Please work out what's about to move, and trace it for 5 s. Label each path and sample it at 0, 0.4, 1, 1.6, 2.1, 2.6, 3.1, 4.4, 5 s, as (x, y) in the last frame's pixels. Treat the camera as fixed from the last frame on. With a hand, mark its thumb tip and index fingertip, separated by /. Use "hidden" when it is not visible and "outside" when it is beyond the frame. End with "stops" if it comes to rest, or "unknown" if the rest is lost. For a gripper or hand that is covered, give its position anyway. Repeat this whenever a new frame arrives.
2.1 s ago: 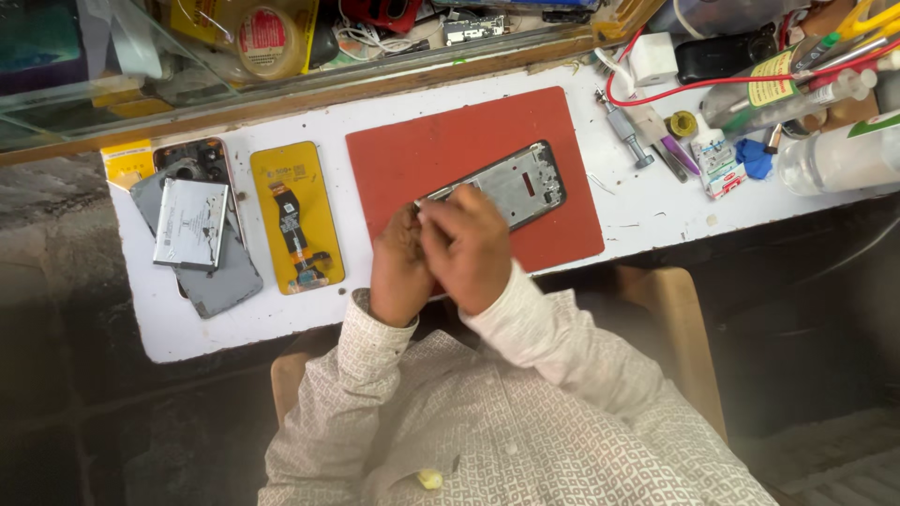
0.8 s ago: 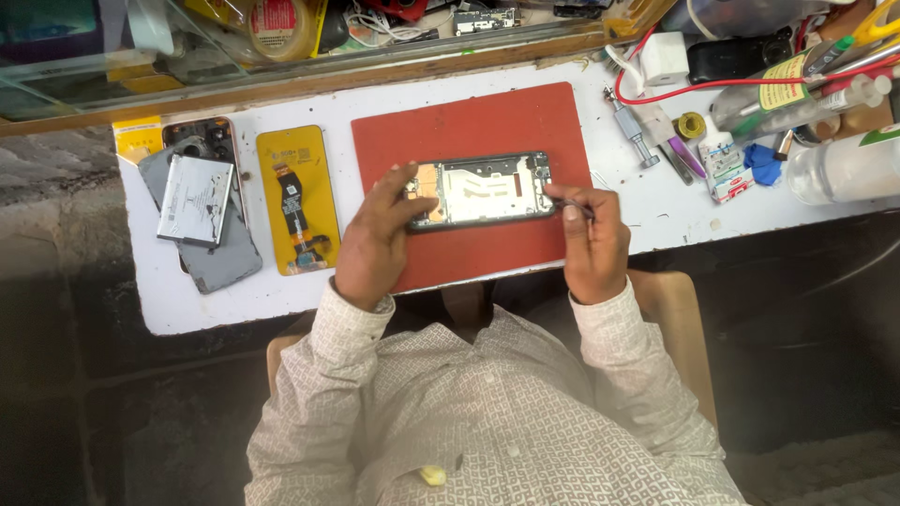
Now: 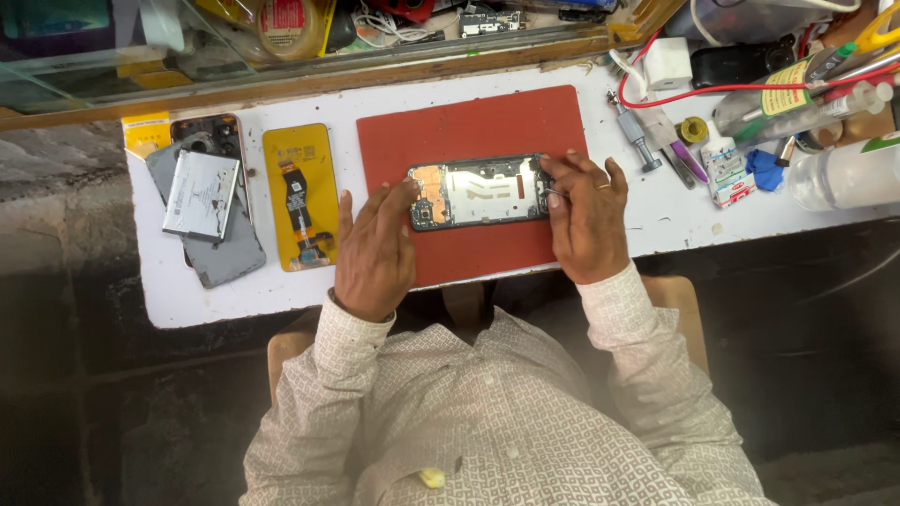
black and silver phone frame: (480, 191) (482, 192) (479, 191) (476, 193) (475, 195) (474, 189) (499, 188) (484, 183) (484, 182)
small metal scraper blade: hidden hidden hidden hidden hidden hidden hidden (512, 154) (415, 178)
left hand: (393, 233)/(406, 189) (417, 248)/(408, 205) (410, 236)/(405, 200) (422, 226)/(389, 166) (437, 247)/(412, 187) (453, 236)/(431, 187) (444, 207)/(429, 198) (445, 203)/(435, 162) (433, 198)/(432, 172)
right hand: (558, 190)/(555, 184) (562, 189)/(564, 191) (559, 191)/(558, 190) (557, 206)/(544, 173) (557, 203)/(556, 200) (554, 193)/(545, 176) (583, 198)/(583, 196) (519, 162)/(523, 154) (423, 193)/(424, 183)

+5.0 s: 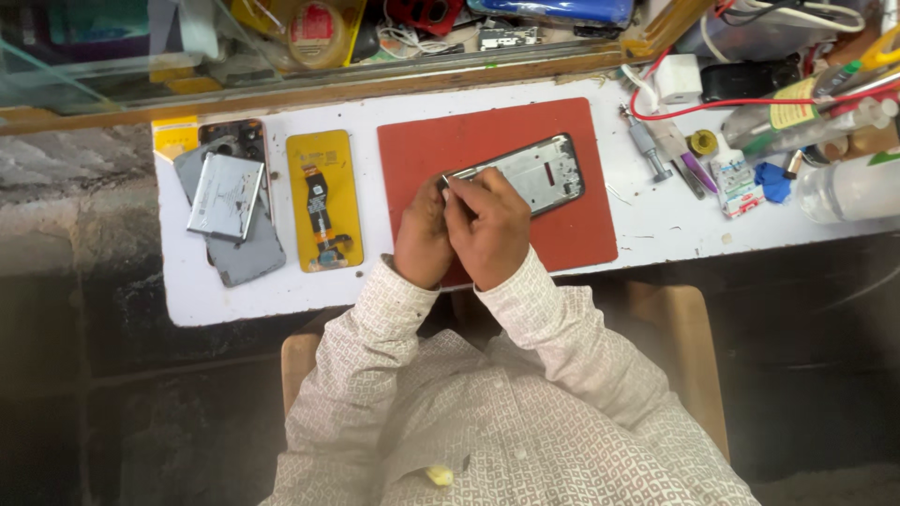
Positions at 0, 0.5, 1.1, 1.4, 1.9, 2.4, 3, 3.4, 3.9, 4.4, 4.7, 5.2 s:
black and silver phone frame: (512, 184) (509, 191) (510, 193) (513, 187) (510, 192) (523, 180) (492, 197) (489, 188) stops
small metal scraper blade: (446, 179) (548, 154) (554, 149) (457, 185) (572, 134) (609, 134) (529, 109) (527, 130) (488, 119) (474, 139) (448, 163) hidden
left hand: (460, 200)/(459, 173) (471, 214)/(467, 185) (473, 214)/(468, 184) (465, 209)/(465, 181) (472, 214)/(467, 184) (478, 228)/(464, 207) (438, 112)/(510, 109) (425, 128)/(492, 109) (423, 128)/(482, 115) (421, 134)/(479, 112) stops
right hand: (453, 194)/(454, 184) (557, 156)/(554, 151) (561, 156)/(565, 146) (463, 188)/(468, 179) (572, 136)/(579, 133) (596, 137)/(617, 132) (527, 120)/(536, 103) (517, 141)/(524, 124) (490, 129)/(495, 115) (482, 141)/(482, 127) (454, 176)/(451, 157) (458, 184)/(444, 174)

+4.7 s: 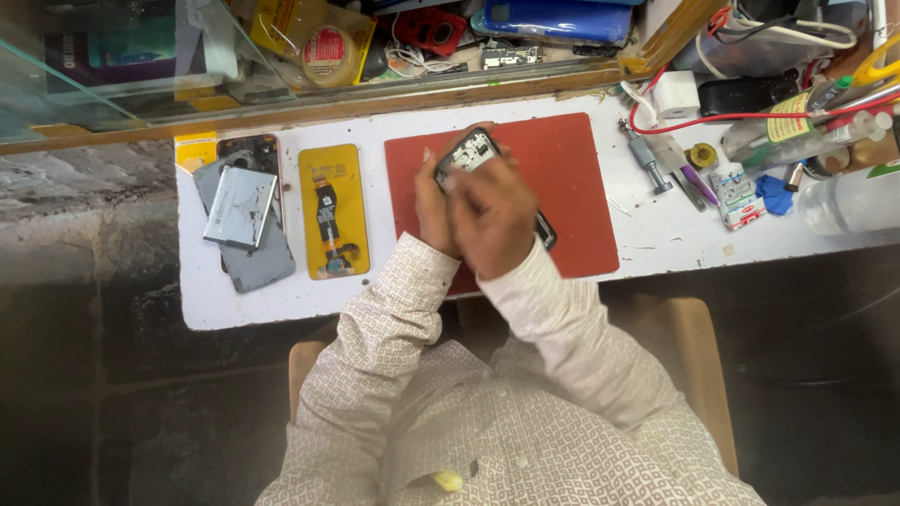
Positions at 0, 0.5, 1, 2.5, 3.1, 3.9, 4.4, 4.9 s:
black and silver phone frame: (492, 194) (488, 198) (492, 195) (490, 199) (492, 200) (493, 205) (533, 188) (547, 197)
small metal scraper blade: (451, 174) hidden hidden hidden hidden (529, 181) (555, 169) (551, 175)
left hand: (427, 150)/(485, 128) (422, 151)/(486, 131) (427, 148)/(489, 128) (423, 149)/(491, 131) (425, 150)/(493, 132) (417, 142)/(484, 130) (477, 156)/(464, 139) (476, 158)/(470, 149)
right hand: (458, 186)/(455, 169) (461, 194)/(447, 185) (458, 177)/(458, 162) (453, 188)/(447, 177) (455, 177)/(457, 165) (518, 178)/(525, 177) (546, 167)/(557, 166) (541, 175)/(552, 171)

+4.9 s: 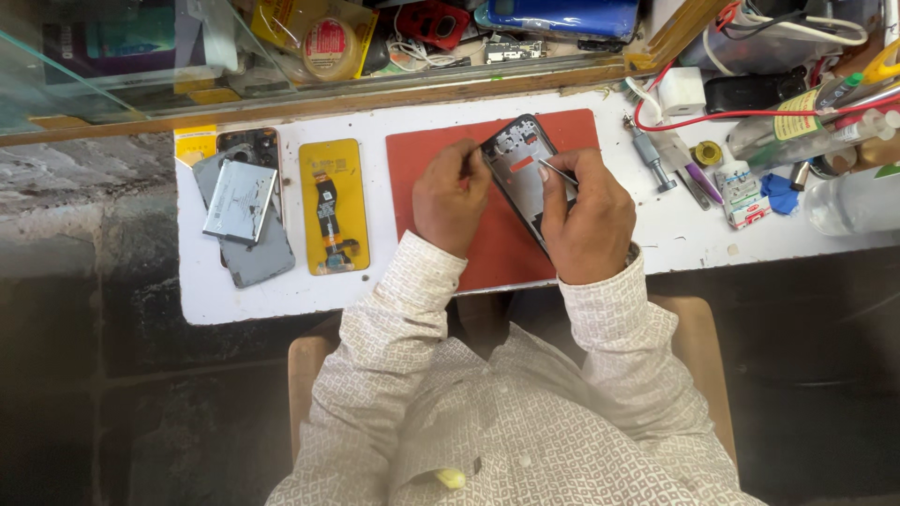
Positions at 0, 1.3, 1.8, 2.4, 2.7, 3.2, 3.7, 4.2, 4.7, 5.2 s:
black and silver phone frame: (551, 193) (546, 196) (538, 191) (517, 201) (527, 184) (535, 184) (531, 187) (520, 205) (514, 211) (510, 203)
small metal scraper blade: (555, 170) (555, 178) (561, 169) (534, 162) (540, 142) (484, 139) (497, 147) (558, 171) (575, 164) (454, 194)
left hand: (479, 153)/(473, 144) (485, 170)/(474, 169) (481, 166)/(471, 164) (446, 147)/(490, 138) (477, 157)/(493, 136) (481, 164)/(492, 137) (476, 177)/(480, 144) (467, 215)/(462, 181) (469, 232)/(471, 196) (453, 226)/(463, 201)
right hand: (545, 170)/(557, 166) (547, 177)/(557, 173) (550, 168)/(562, 167) (525, 171)/(526, 163) (541, 153)/(540, 142) (494, 151)/(495, 136) (500, 153)/(506, 146) (562, 178)/(567, 170) (577, 172)/(581, 167) (459, 204)/(460, 197)

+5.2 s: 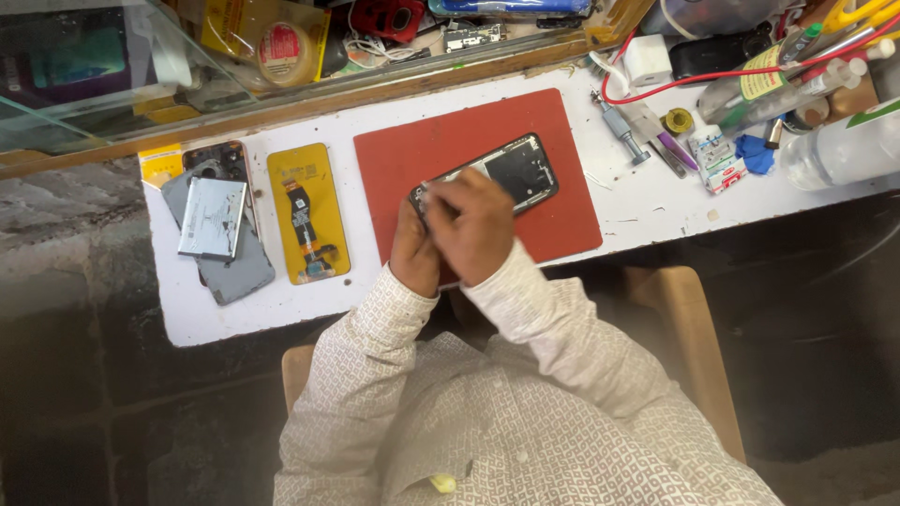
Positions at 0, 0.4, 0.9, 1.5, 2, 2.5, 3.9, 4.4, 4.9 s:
black and silver phone frame: (487, 190) (485, 196) (482, 194) (468, 180) (535, 175) (497, 185) (483, 176) stops
small metal scraper blade: (426, 187) (534, 136) (467, 166) (578, 124) hidden hidden hidden (477, 119) (466, 126)
left hand: (432, 219)/(440, 193) (446, 223)/(442, 187) (440, 222)/(437, 190) (437, 213)/(431, 188) (435, 187)/(460, 170) (415, 116)/(479, 110) (416, 133)/(480, 104) (418, 132)/(470, 113) (420, 133)/(473, 109)
right hand: (432, 197)/(433, 189) (535, 144)/(537, 138) (473, 172)/(473, 169) (580, 124)/(581, 127) (562, 94)/(561, 92) (487, 111)/(486, 105) (445, 179)/(437, 164) (483, 124)/(483, 109) (472, 136)/(470, 121)

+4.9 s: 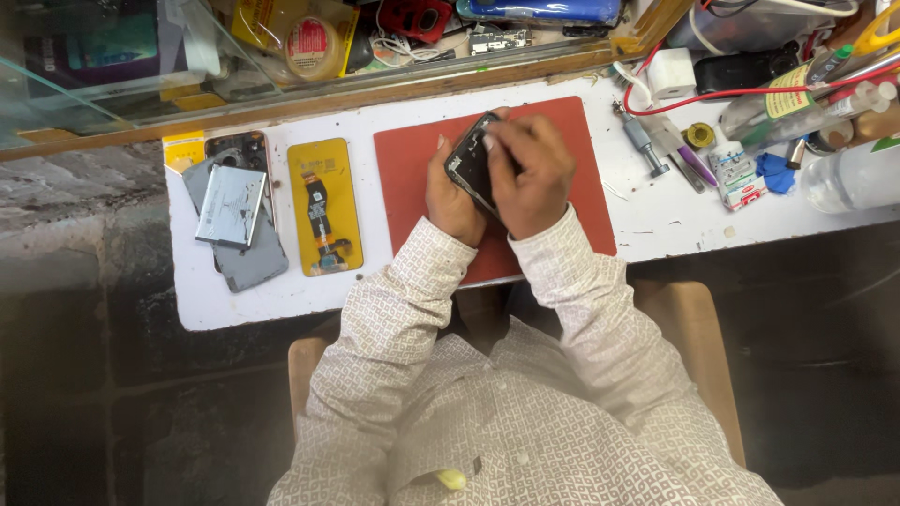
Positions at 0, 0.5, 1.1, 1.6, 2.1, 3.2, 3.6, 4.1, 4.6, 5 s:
small metal scraper blade: (488, 129) (502, 114) (501, 123) (524, 148) hidden (440, 181) (466, 176) (567, 141) (443, 186) (552, 146)
left hand: (441, 134)/(495, 113) (441, 133)/(490, 116) (438, 140)/(486, 118) (426, 142)/(490, 119) (427, 149)/(465, 123) (453, 205)/(457, 174) (465, 217)/(461, 176) (465, 220)/(461, 180) (454, 211)/(455, 180) (464, 218)/(460, 179)
right hand: (493, 139)/(493, 124) (505, 119)/(509, 108) (508, 131)/(510, 124) (528, 155)/(532, 149) (561, 167)/(562, 168) (442, 193)/(444, 179) (473, 179)/(472, 167) (570, 145)/(575, 140) (450, 193)/(450, 185) (552, 151)/(558, 148)

